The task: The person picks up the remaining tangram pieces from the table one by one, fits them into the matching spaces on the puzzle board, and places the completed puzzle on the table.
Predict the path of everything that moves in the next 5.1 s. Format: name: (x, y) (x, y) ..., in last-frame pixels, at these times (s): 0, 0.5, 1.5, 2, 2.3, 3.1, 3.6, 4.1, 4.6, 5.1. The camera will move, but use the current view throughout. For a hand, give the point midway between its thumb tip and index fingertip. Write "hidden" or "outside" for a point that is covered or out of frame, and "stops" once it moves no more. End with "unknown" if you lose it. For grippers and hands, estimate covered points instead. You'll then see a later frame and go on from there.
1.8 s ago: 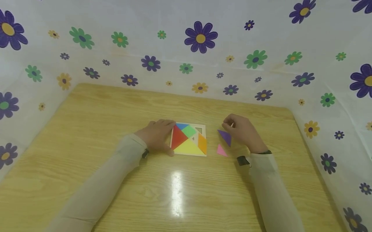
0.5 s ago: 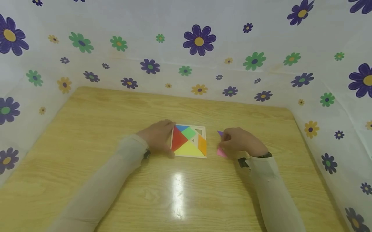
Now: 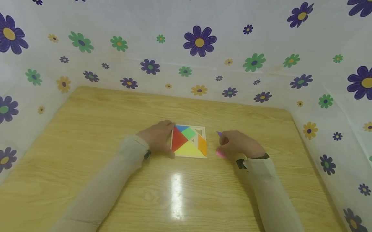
small pink triangle tangram piece: (220, 154) (219, 150) (217, 147) (217, 144) (216, 142) (216, 137) (217, 131) (216, 126) (214, 127) (206, 129)
right hand: (221, 147) (221, 150) (218, 148) (217, 145) (216, 143) (215, 139) (219, 127) (219, 124) (219, 123) (210, 126)

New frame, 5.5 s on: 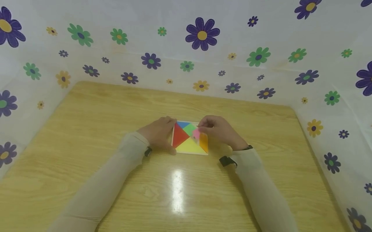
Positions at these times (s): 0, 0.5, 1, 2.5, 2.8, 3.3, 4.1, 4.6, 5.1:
right hand: (200, 128) (197, 132) (200, 134) (203, 139) (203, 137) (204, 138) (229, 128) (227, 133) (226, 135)

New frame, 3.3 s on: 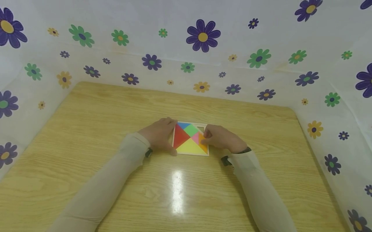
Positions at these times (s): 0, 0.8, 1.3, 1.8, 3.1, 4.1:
purple triangle tangram piece: (226, 137) (226, 137) (225, 137) (225, 136) (224, 135) (217, 136)
right hand: (204, 139) (229, 129) (228, 134) (227, 136) (225, 137) (218, 138)

